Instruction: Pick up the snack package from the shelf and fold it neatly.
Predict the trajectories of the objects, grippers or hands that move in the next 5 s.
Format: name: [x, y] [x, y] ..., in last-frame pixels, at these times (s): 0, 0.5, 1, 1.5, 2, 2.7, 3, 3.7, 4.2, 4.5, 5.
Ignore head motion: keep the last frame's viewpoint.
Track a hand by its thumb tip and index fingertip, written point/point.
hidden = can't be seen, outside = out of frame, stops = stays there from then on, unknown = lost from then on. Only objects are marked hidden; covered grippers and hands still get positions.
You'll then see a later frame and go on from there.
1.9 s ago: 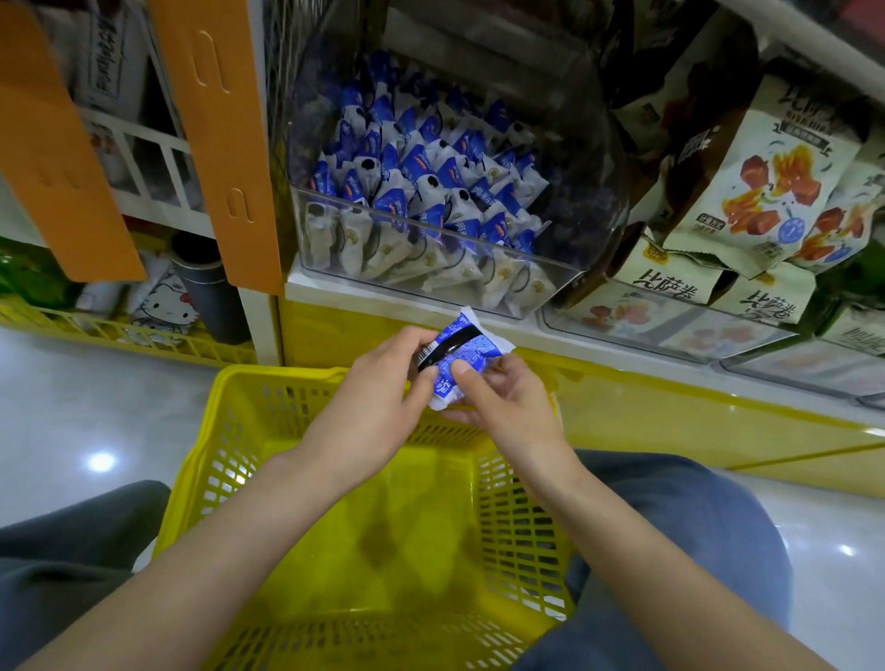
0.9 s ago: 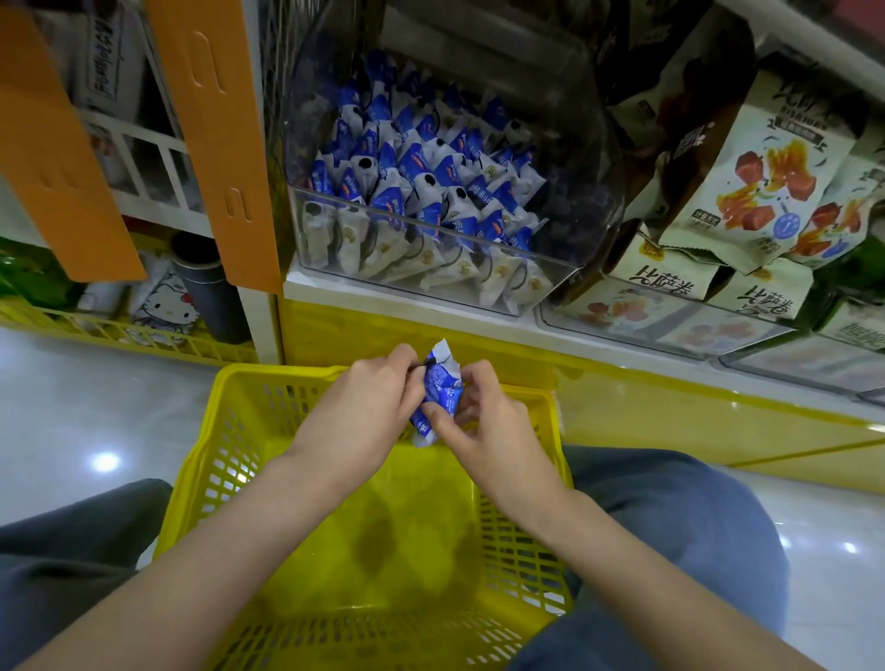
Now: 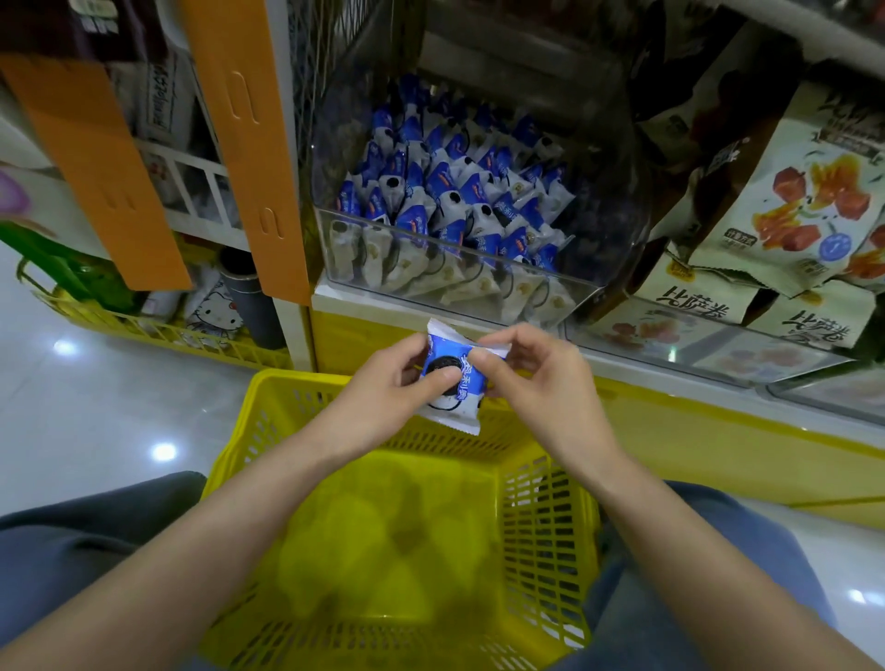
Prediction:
blue and white cookie packet: [454, 376] [416, 316] [402, 311] [398, 304] [537, 209] [510, 227] [482, 239] [490, 245] [490, 245] hidden hidden
blue and white cookie packet: hidden hidden hidden hidden hidden hidden hidden hidden [542, 218] [497, 286] [436, 413]
left hand: [460, 369]/[470, 349] [416, 307]/[422, 283] [409, 298]/[408, 282] [402, 297]/[405, 276] [509, 192]/[509, 174] [481, 273]/[466, 260] [464, 254]/[463, 251] [432, 255]/[438, 227] [425, 280]/[440, 222] [427, 327]/[423, 288] [429, 392]/[436, 370]
right hand: [471, 346]/[471, 347] [486, 225]/[477, 209] [479, 253]/[478, 237] [464, 213]/[474, 191] [537, 205]/[535, 202] [502, 213]/[526, 216] [465, 233]/[491, 235] [503, 222]/[524, 243] [534, 180]/[543, 167] [513, 255]/[531, 216] [462, 366]/[455, 384]

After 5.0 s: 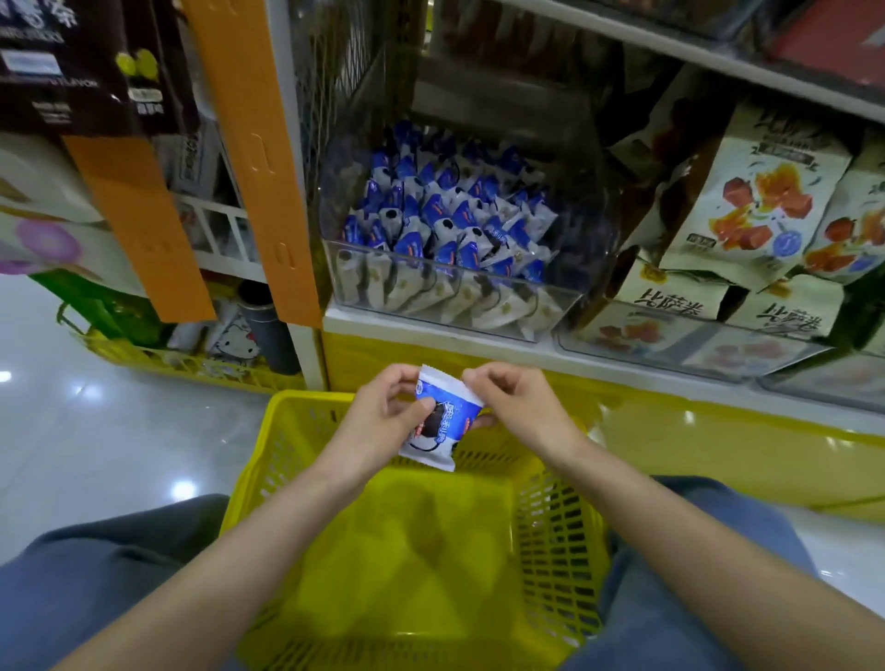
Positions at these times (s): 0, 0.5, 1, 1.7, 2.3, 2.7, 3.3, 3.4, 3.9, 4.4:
blue and white cookie packet: [440, 418] [433, 421] [445, 387] [430, 450] [428, 433] [412, 406] [433, 425] [431, 428] [421, 450] [418, 455]
left hand: [432, 399]/[437, 379] [434, 377]/[435, 387] [445, 402]/[436, 388] [420, 406]/[424, 412] [411, 415]/[400, 402] [412, 400]/[427, 403] [430, 440]/[419, 411] [426, 439]/[421, 415] [406, 436]/[411, 415] [407, 433]/[398, 445]
right hand: [462, 374]/[455, 390] [432, 386]/[440, 396] [473, 363]/[469, 372] [426, 418]/[435, 415] [441, 401]/[447, 409] [427, 440]/[433, 436] [432, 419]/[430, 424] [430, 420]/[427, 428] [403, 455]/[421, 439] [398, 466]/[427, 446]

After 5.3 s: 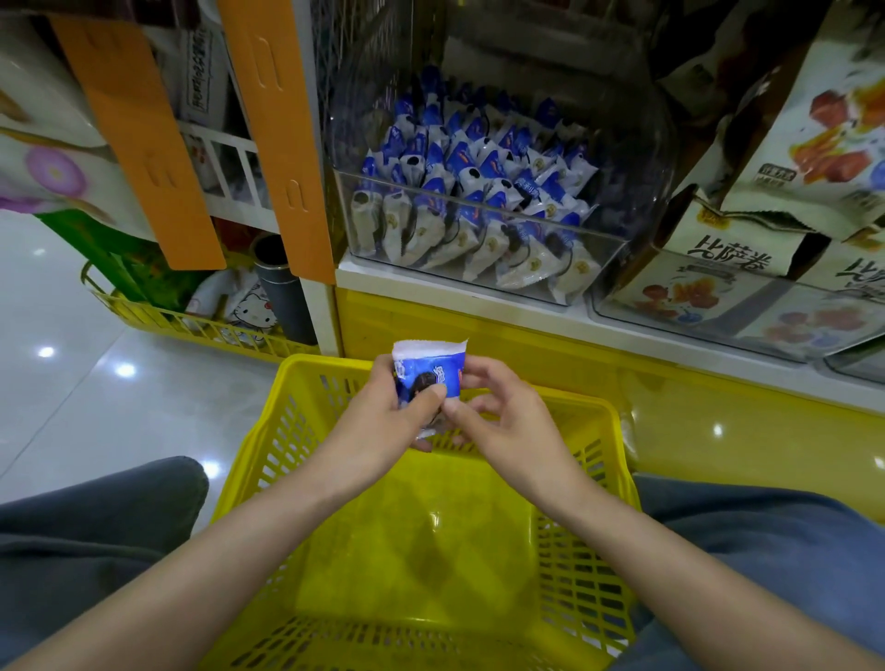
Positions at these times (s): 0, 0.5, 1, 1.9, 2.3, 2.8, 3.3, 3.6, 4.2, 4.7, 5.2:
blue and white cookie packet: [429, 382] [431, 333] [440, 273] [424, 284] [423, 281] [408, 279] [417, 281] [420, 284] [361, 259] [316, 222] [306, 211]
blue and white cookie packet: hidden hidden hidden [558, 163] [449, 284] [471, 261] [567, 190] [575, 202] [492, 138] [407, 193] [395, 179]
left hand: [445, 385]/[434, 355] [450, 343]/[446, 308] [455, 271]/[451, 244] [441, 264]/[441, 268] [428, 251]/[473, 252] [438, 271]/[450, 248] [428, 263]/[433, 248] [436, 267]/[441, 251] [412, 234]/[414, 239] [387, 211]/[389, 193] [375, 202]/[373, 174]
right hand: [438, 399]/[439, 359] [530, 257]/[523, 235] [545, 214]/[562, 213] [564, 118]/[561, 112] [454, 245]/[453, 232] [464, 241]/[457, 254] [564, 179]/[580, 176] [578, 206]/[588, 191] [494, 132]/[500, 117] [492, 134]/[482, 147] [514, 200]/[529, 233]

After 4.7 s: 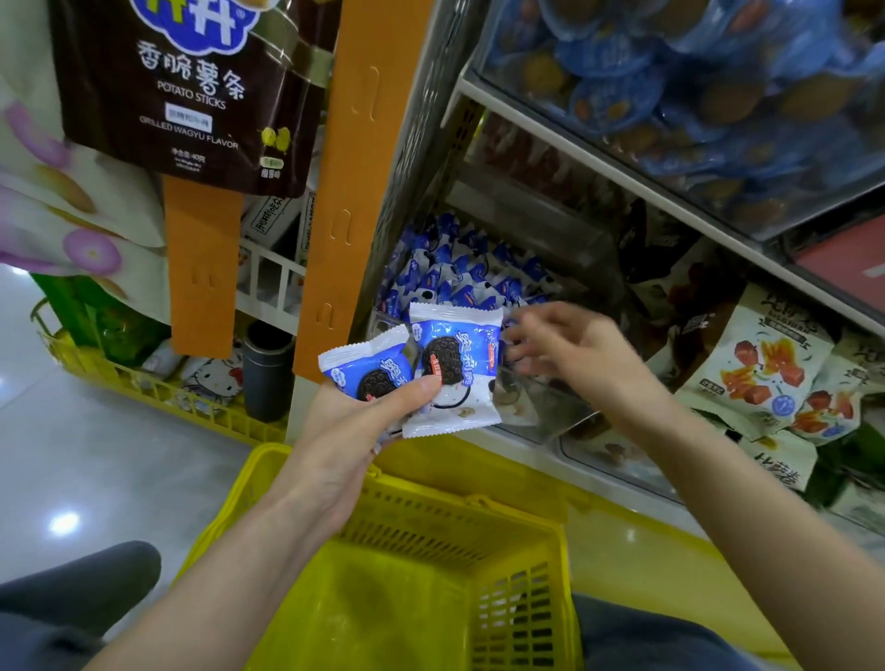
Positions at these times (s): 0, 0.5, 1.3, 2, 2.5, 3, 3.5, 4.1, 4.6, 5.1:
blue and white cookie packet: [371, 378] [363, 365] [388, 381] [408, 391] [408, 388] [408, 391] [418, 401] [445, 479] [434, 519] [423, 531]
blue and white cookie packet: [454, 369] [442, 351] [467, 375] [545, 313] [558, 365] [543, 366] [529, 373] [531, 388] [533, 401] [533, 401]
left hand: [442, 391]/[432, 356] [431, 378]/[420, 338] [453, 394]/[440, 362] [454, 398]/[445, 365] [438, 385]/[434, 352] [437, 386]/[435, 352] [431, 382]/[435, 363] [452, 452]/[463, 446] [447, 489]/[452, 484] [433, 482]/[442, 495]
right hand: [515, 318]/[503, 322] [509, 347]/[516, 375] [503, 351]/[514, 378] [544, 307]/[547, 296] [543, 371]/[569, 354] [524, 370]/[540, 375] [511, 364]/[540, 371] [530, 376]/[527, 355] [451, 486]/[456, 500] [440, 493]/[439, 499]

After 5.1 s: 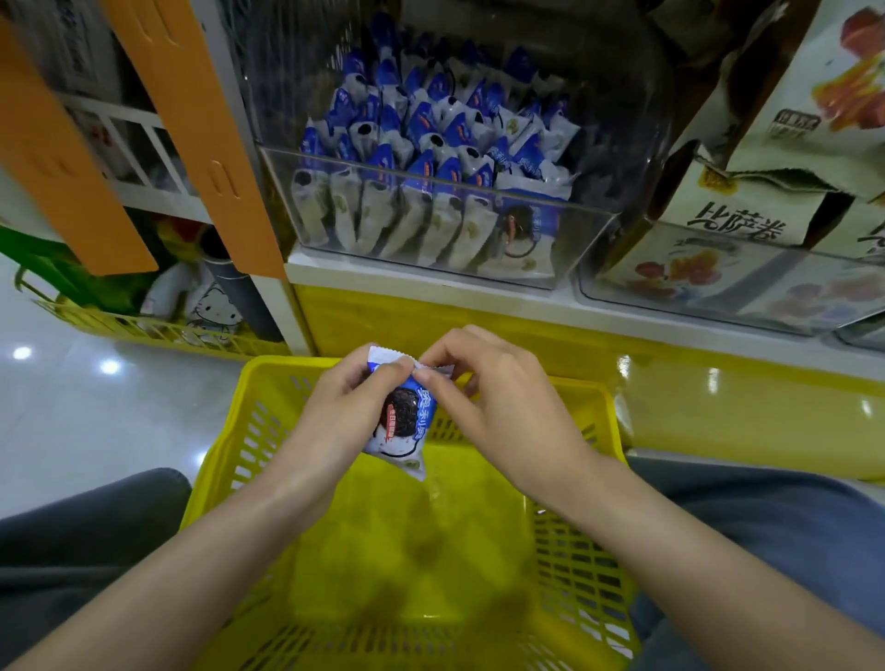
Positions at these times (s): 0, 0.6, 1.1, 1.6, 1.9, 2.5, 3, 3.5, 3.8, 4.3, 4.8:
blue and white cookie packet: [402, 411] [398, 346] [408, 411] [406, 418] [422, 332] [435, 358] [421, 381] [414, 393] [439, 367] [404, 345] [429, 363]
left hand: [410, 356]/[423, 369] [368, 332]/[378, 339] [410, 362]/[413, 368] [410, 356]/[410, 369] [365, 322]/[406, 361] [413, 363]/[417, 340] [403, 385]/[419, 344] [388, 354]/[390, 378] [432, 376]/[413, 329] [403, 335]/[415, 320] [411, 326]/[418, 336]
right hand: [412, 366]/[415, 373] [413, 398]/[438, 344] [408, 377]/[421, 365] [419, 370]/[422, 370] [446, 341]/[449, 341] [441, 349]/[417, 344] [409, 379]/[428, 346] [397, 388]/[398, 352] [440, 355]/[431, 334] [421, 379]/[407, 311] [443, 385]/[443, 357]

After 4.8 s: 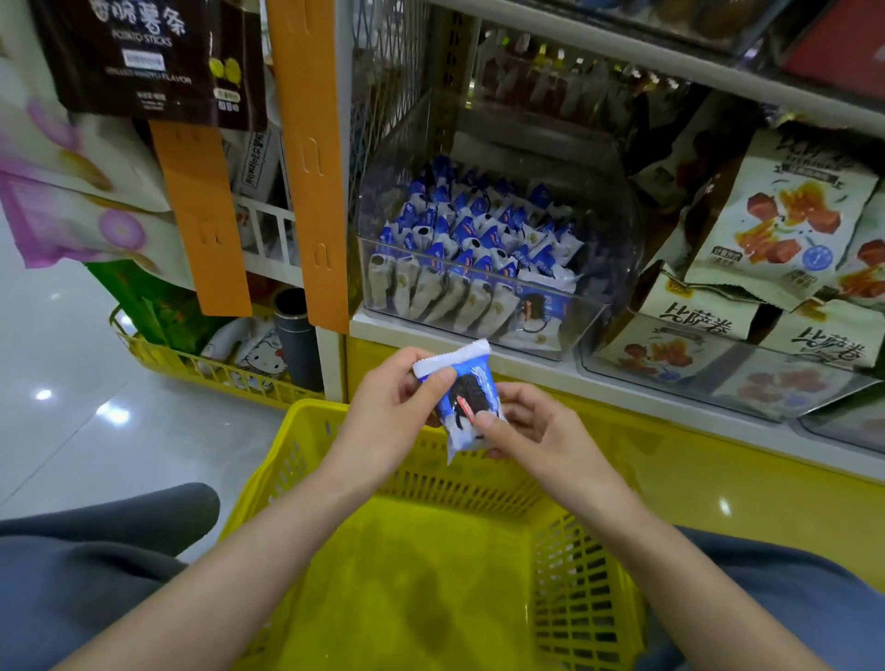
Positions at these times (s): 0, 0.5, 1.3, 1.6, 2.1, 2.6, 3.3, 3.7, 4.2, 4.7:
blue and white cookie packet: [462, 398] [621, 207] [638, 235] [593, 214] [554, 261] [535, 266] [547, 271] [548, 281] hidden hidden
blue and white cookie packet: [538, 309] [538, 309] [555, 300] [537, 289] [534, 298] hidden hidden hidden hidden hidden
left hand: [451, 369]/[456, 376] [520, 242]/[524, 220] [566, 296]/[569, 287] [539, 262]/[553, 264] [545, 247]/[534, 257] [516, 266]/[500, 285] [536, 269]/[545, 269] [510, 269]/[507, 267] [416, 274]/[430, 238] [415, 276]/[427, 238]
right hand: [471, 417]/[472, 395] [619, 207]/[624, 189] [634, 237]/[647, 225] [586, 218]/[607, 197] [546, 284]/[562, 258] [525, 261]/[530, 236] [518, 267]/[541, 269] [530, 270]/[547, 277] [417, 205]/[416, 194] [406, 213]/[411, 219]

